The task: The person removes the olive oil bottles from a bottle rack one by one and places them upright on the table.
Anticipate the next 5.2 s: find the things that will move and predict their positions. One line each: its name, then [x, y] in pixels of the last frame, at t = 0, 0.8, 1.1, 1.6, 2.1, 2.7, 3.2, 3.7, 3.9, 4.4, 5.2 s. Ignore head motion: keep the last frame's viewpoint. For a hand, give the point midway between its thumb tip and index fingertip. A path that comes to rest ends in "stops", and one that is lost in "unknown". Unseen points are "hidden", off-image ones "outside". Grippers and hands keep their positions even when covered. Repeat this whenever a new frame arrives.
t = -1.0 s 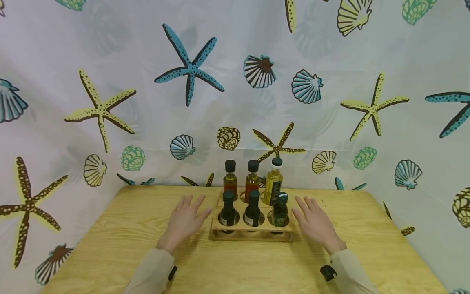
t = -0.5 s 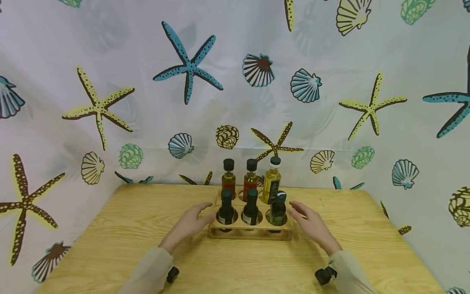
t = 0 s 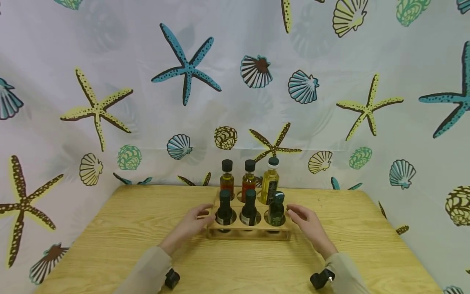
small green olive oil bottle with green label: [277, 211] [277, 211] [276, 210] [276, 210] [277, 210] [277, 210] [278, 205] [278, 203] [278, 203] [282, 199] [292, 191]
right hand: [270, 201] [265, 199] [262, 198] [258, 199] [258, 199] [259, 199] [261, 194] [262, 190] [262, 189] [267, 185] [277, 177]

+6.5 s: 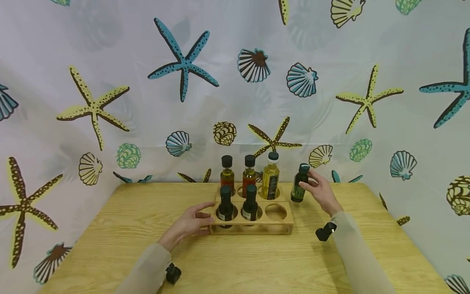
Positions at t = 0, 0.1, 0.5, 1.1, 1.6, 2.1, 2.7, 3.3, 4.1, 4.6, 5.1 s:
right hand: [284, 171] [284, 171] [287, 173] [287, 173] [288, 171] [289, 172] [290, 172] [291, 174] [276, 183] [263, 191] [254, 195]

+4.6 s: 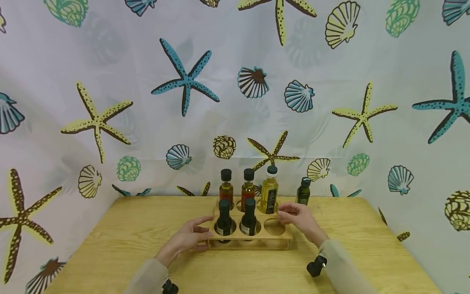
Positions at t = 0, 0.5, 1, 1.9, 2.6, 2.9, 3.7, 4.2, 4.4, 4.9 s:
dark olive oil bottle with white label: [249, 219] [249, 219] [249, 219] [249, 219] [249, 218] [249, 218] [254, 210] [263, 205] [266, 203] [275, 199]
right hand: [262, 203] [253, 207] [246, 207] [235, 204] [237, 202] [237, 202] [242, 193] [252, 189] [255, 187] [262, 183]

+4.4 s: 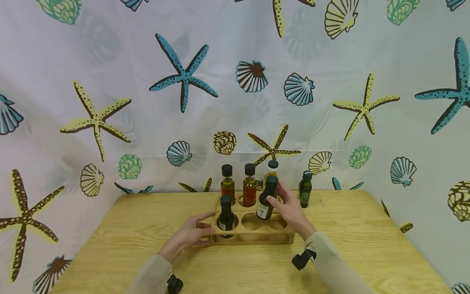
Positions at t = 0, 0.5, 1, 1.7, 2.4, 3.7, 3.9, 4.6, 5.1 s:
dark olive oil bottle with white label: [267, 198] [276, 194] [286, 191] [297, 190] [304, 194] [318, 200] [320, 200] [325, 198] [324, 196]
right hand: [255, 183] [263, 178] [272, 176] [281, 176] [287, 178] [301, 184] [302, 183] [306, 182] [308, 181]

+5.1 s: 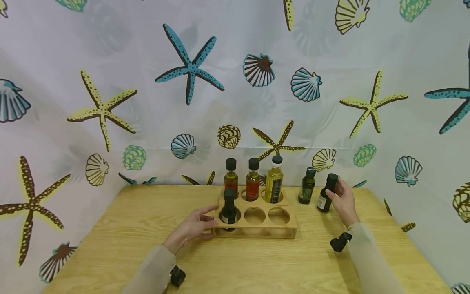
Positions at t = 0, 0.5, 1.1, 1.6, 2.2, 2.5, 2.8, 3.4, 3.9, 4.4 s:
right hand: [311, 178] [311, 178] [312, 176] [313, 176] [314, 176] [313, 176] [316, 176] [316, 182] [309, 183] [291, 187]

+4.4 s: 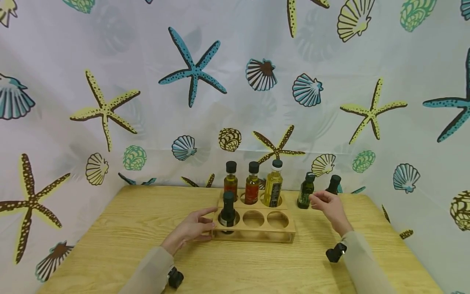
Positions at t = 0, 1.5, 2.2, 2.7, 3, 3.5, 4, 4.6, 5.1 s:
right hand: [290, 190] [255, 199] [243, 201] [234, 203] [229, 203] [225, 201] [220, 196] [216, 198] [216, 199]

